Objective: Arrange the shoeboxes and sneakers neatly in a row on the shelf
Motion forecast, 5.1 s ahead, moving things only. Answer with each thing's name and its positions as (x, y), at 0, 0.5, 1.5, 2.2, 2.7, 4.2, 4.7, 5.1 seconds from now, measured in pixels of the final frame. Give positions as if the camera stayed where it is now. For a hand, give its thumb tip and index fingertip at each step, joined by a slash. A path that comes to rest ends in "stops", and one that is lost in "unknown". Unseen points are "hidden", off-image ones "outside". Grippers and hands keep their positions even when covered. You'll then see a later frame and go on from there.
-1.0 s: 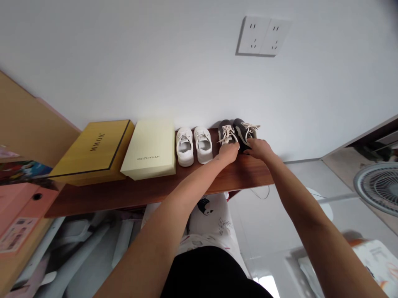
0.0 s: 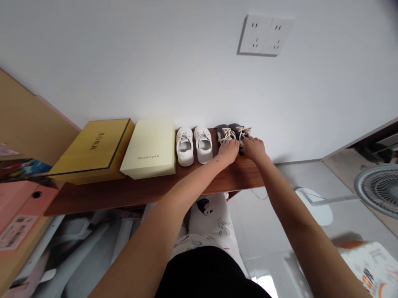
mustard yellow shoebox: (95, 150) (95, 150) (60, 143) (101, 154) (100, 155) (95, 152) stops
left hand: (237, 154)/(238, 147) (190, 202)/(186, 208) (75, 162)/(62, 162) (115, 186)/(115, 185) (113, 184)/(113, 185) unknown
right hand: (243, 149)/(244, 143) (199, 199)/(199, 195) (134, 160)/(145, 153) (145, 180)/(143, 179) (146, 177)/(145, 178) (221, 158)/(224, 156) (250, 144)/(255, 143) (256, 146)/(259, 146)

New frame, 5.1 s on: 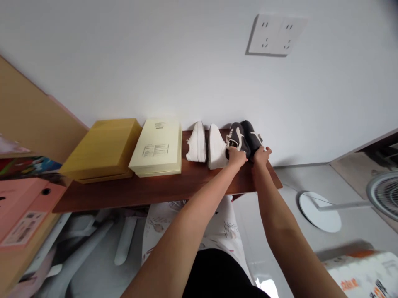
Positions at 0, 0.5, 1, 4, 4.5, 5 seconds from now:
mustard yellow shoebox: (103, 150) (103, 150) (103, 150) (88, 152) (95, 155) (100, 151)
left hand: (245, 151)/(237, 146) (199, 186)/(199, 170) (97, 188)/(98, 180) (43, 174)/(58, 172) (54, 169)/(59, 168) (64, 166)/(70, 165)
right hand: (262, 147)/(265, 148) (247, 172)/(255, 167) (147, 191)/(154, 182) (84, 159)/(108, 148) (94, 166)/(112, 162) (102, 162)/(121, 158)

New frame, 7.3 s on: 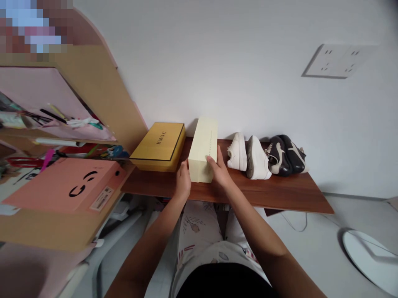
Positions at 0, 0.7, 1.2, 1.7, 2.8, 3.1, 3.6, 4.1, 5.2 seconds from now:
white sneaker: (258, 159) (258, 159) (258, 159) (258, 159) (256, 155) (256, 154) (253, 152) (250, 151) (251, 155)
left hand: (184, 162)/(192, 158) (185, 163)/(184, 160) (185, 162)/(183, 158) (184, 158)/(182, 154) (247, 164)/(237, 154) (243, 167)/(241, 156) (243, 165)/(242, 157) (242, 164)/(240, 158) unknown

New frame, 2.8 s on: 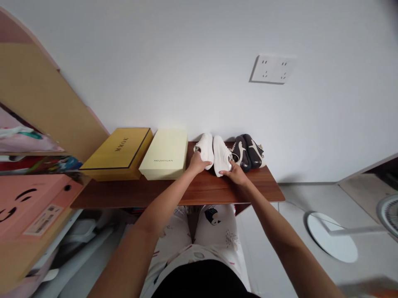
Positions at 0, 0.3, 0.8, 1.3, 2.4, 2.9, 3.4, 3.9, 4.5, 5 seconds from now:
black sneaker with beige laces: (254, 151) (254, 151) (254, 151) (254, 151) (254, 150) (255, 148) (252, 150) (254, 149) (248, 156) (248, 156)

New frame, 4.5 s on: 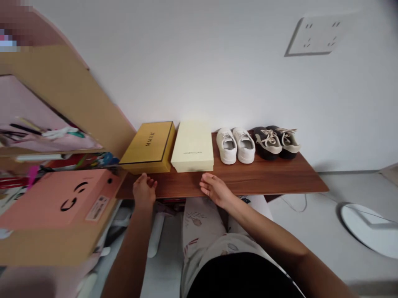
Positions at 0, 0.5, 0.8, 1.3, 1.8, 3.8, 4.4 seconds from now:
mustard yellow shoebox: (149, 147) (144, 147) (150, 146) (157, 148) stops
cream shoebox: (193, 146) (197, 146) (205, 146) (202, 148) stops
black sneaker with beige laces: (266, 143) (266, 143) (266, 143) (266, 143) (266, 143) (274, 136) (281, 141)
black sneaker with beige laces: (285, 142) (285, 142) (285, 142) (285, 142) (285, 142) hidden (291, 137)
left hand: (147, 173)/(148, 178) (137, 155)/(133, 158) (159, 175)/(159, 172) (166, 176)/(166, 177) (167, 174)/(163, 168) (278, 142)/(277, 142) (267, 168)/(263, 160)
right hand: (204, 176)/(204, 178) (203, 152)/(210, 152) (190, 169)/(184, 164) (194, 176)/(190, 175) (201, 180)/(197, 177) unknown

